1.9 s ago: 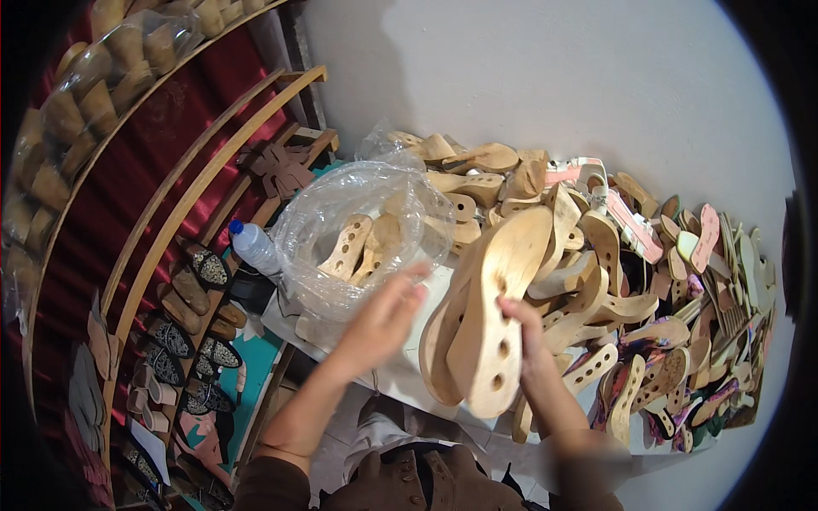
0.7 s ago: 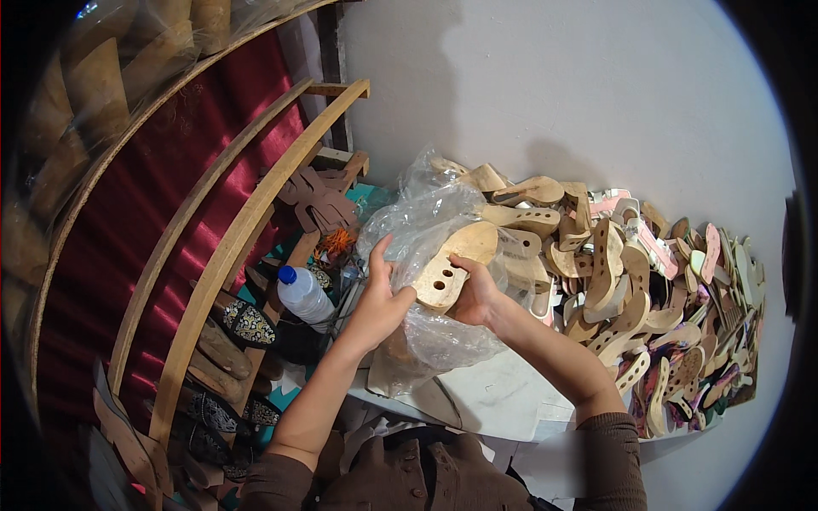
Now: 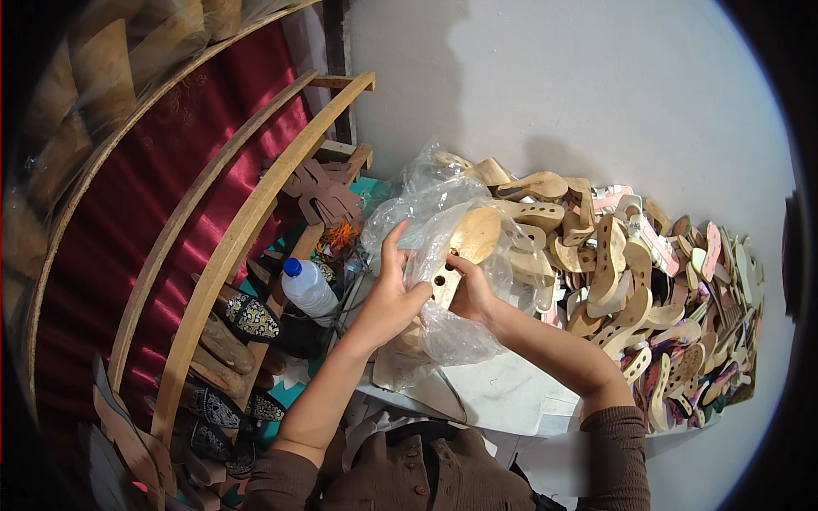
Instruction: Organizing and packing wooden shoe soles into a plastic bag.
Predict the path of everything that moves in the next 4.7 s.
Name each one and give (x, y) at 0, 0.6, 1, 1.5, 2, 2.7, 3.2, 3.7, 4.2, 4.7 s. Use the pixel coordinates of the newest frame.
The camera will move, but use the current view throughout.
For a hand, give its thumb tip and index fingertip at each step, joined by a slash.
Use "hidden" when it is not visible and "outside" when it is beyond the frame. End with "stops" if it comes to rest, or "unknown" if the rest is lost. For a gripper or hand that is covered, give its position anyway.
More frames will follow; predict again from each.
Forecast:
pair of wooden wedge soles: (463, 255) (441, 256) (432, 256) (434, 256) (444, 260) (439, 266) (444, 266) (453, 260) stops
clear plastic bag: (437, 271) (451, 271) (449, 270) (440, 269) (448, 275) (448, 273) (448, 273) (442, 256) (462, 260) (451, 268)
left hand: (425, 290)/(406, 224) (407, 289)/(387, 221) (397, 280)/(386, 220) (418, 195)/(416, 206) (453, 203)/(449, 203) (464, 198)/(463, 195) (443, 186)/(444, 184) (504, 375)/(520, 333) (482, 339)/(486, 335) (544, 382)/(573, 367)
right hand: (446, 257)/(423, 260) (422, 267)/(406, 273) (416, 265)/(412, 265) (445, 233)/(449, 227) (448, 239)/(454, 229) (447, 236)/(454, 234) (458, 240)/(465, 228) (519, 235)/(532, 206) (550, 224)/(549, 228) (584, 242)/(569, 234)

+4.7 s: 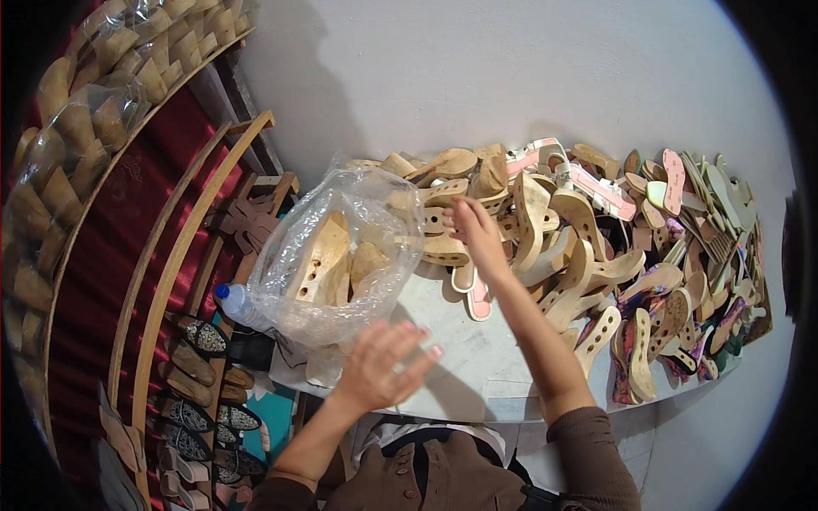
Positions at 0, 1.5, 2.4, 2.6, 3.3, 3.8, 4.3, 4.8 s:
pale wooden sole with holes: (569, 284) (569, 288) (468, 341) (459, 342) (471, 358) stops
darker wooden sole with holes: (555, 366) (555, 366) (555, 366) (555, 366) (555, 366) (550, 361) (526, 363) (528, 363)
left hand: (420, 363)/(435, 345) (544, 333)/(529, 300) (449, 338)/(436, 311) (463, 360)/(438, 333) (458, 405)/(456, 383) (513, 399)/(508, 384) (509, 388)/(499, 368) (510, 391)/(502, 359)
right hand: (462, 207)/(451, 203) (576, 266)/(582, 263) (467, 378)/(469, 369) (460, 385)/(466, 374) (481, 414)/(477, 396) (514, 405)/(534, 380) (540, 379)/(545, 361) (517, 370)/(533, 354)

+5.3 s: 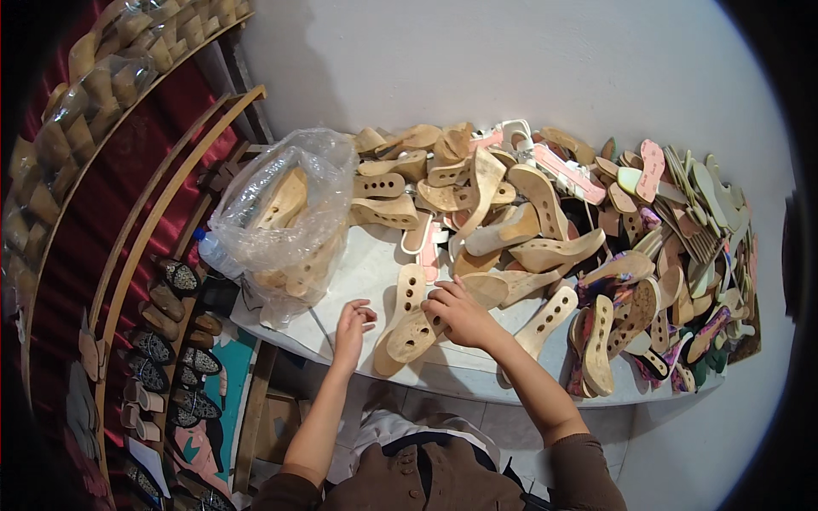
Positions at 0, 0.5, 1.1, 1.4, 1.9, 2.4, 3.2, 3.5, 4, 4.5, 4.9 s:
pale wooden sole with holes: (404, 304) (404, 304) (400, 337) (407, 329) (417, 313) (419, 314) (422, 296) (422, 292) (423, 293) (421, 301) (422, 305)
darker wooden sole with holes: (441, 317) (433, 314) (428, 322) (434, 309) (458, 300) (476, 290) (443, 303) (443, 308) stops
left hand: (364, 315)/(369, 304) (369, 311)/(378, 309) (394, 326)/(398, 317) (403, 318)/(410, 305) (433, 328)/(410, 289) (421, 335)/(439, 333) (404, 308)/(412, 294) (425, 308)/(429, 310) (423, 310)/(426, 307) (428, 315)/(427, 314) (438, 323)/(428, 312)
right hand: (447, 325)/(427, 307) (435, 323)/(417, 303) (422, 339)/(435, 309) (425, 321)/(438, 296) (450, 315)/(466, 288) (473, 307)/(486, 275) (430, 296)/(462, 297) (428, 302)/(459, 298) (427, 302)/(456, 294) (440, 298)/(446, 297) (440, 310)/(428, 311)

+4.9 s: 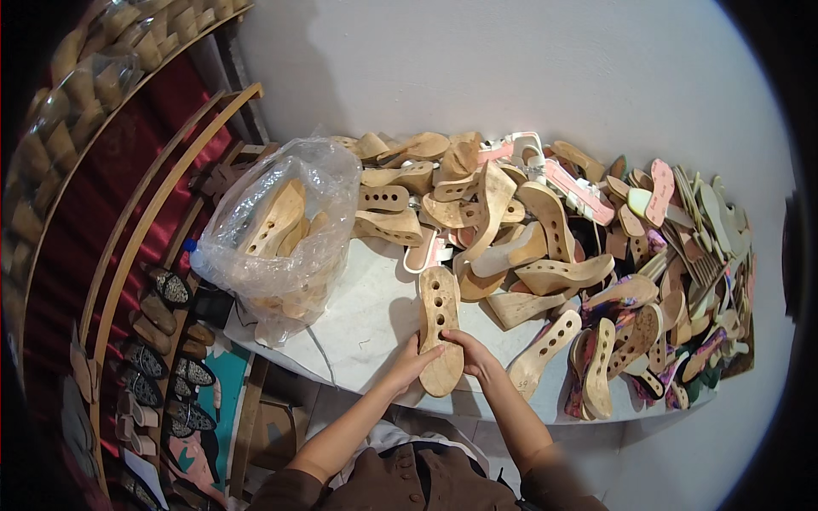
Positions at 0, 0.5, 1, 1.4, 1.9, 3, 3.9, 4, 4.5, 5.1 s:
clear plastic bag: (281, 235) (281, 235) (281, 235) (281, 235) (274, 218) (276, 230) (279, 232) stops
pale wooden sole with holes: (426, 327) (387, 261) (282, 151) (257, 143) (297, 248) (315, 291) (310, 280) (309, 283) (316, 263) (307, 269)
darker wooden sole with holes: (441, 330) (416, 272) (311, 167) (287, 156) (316, 202) (331, 250) (322, 233) (321, 238) (332, 253) (321, 253)
left hand: (442, 346)/(431, 332) (412, 302)/(393, 263) (276, 194)/(291, 163) (256, 172)/(265, 154) (286, 308)/(288, 278) (280, 330)/(279, 329) (273, 334)/(272, 330) (273, 334)/(270, 331) (267, 339)/(268, 336) (267, 338)/(267, 336)
right hand: (444, 333)/(431, 332) (417, 287)/(405, 264) (305, 161)/(314, 147) (273, 138)/(300, 128) (312, 189)/(310, 198) (337, 234)/(317, 241) (317, 221)/(316, 229) (316, 228)/(317, 231) (328, 248)/(346, 238) (318, 248)/(321, 252)

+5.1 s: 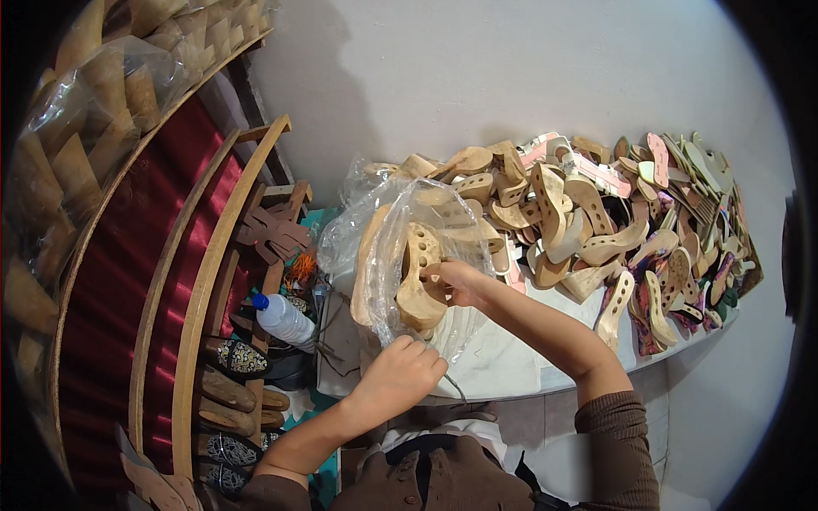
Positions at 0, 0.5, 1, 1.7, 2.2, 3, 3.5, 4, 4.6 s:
clear plastic bag: (404, 266) (416, 263) (419, 258) (431, 250) (423, 262) (388, 275) (395, 276) (432, 245) (432, 245)
pale wooden sole with holes: (412, 296) (415, 288) (408, 283) hidden hidden (434, 268) (430, 270) (431, 266) (426, 237)
darker wooden sole with holes: (423, 277) (430, 275) (425, 268) (415, 256) (422, 249) (417, 252) (412, 252) (410, 251) (404, 236)
left hand: (429, 373)/(429, 371) (441, 369)/(444, 365) (447, 361)/(449, 356) (437, 317)/(420, 293) (432, 307)/(426, 261) (421, 312)/(414, 256) (411, 301)/(410, 259) (415, 302)/(404, 258) (434, 285)/(397, 236)
right hand: (422, 272)/(421, 277) (420, 263)/(424, 258) (424, 247)/(420, 240) (407, 263)/(421, 252) (437, 265)/(428, 252) (428, 313)/(425, 312) (460, 314)/(444, 313) (512, 247)/(502, 225) (430, 301)/(413, 299)

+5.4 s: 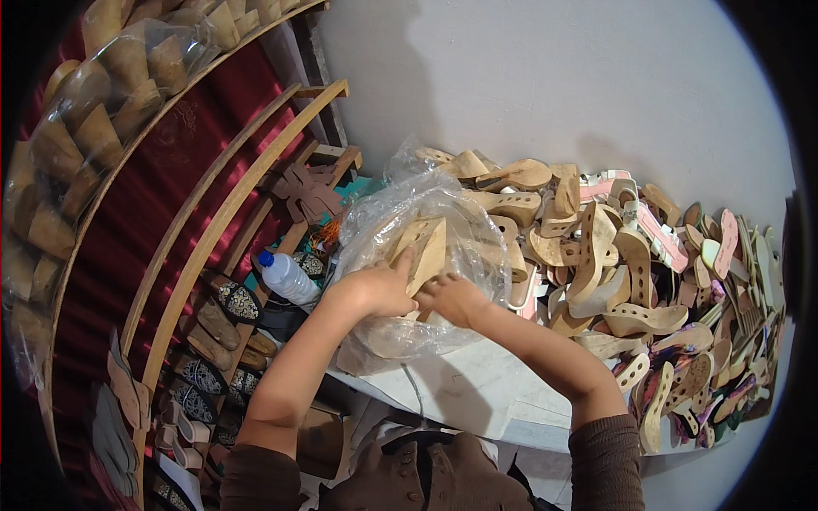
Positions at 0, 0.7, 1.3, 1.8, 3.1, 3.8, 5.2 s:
darker wooden sole with holes: (410, 249) (431, 274) (414, 287) stops
left hand: (414, 308)/(407, 246) (430, 364)/(428, 314) (367, 373)/(377, 366) (385, 376)/(393, 353) (373, 344)/(351, 338) (375, 345)/(352, 342) (333, 253)/(325, 233)
right hand: (437, 310)/(420, 300) (438, 255)/(436, 257) (421, 261)/(421, 259) (417, 280)/(446, 278) (417, 301)/(437, 289) (406, 280)/(433, 281) (403, 249)/(414, 245)

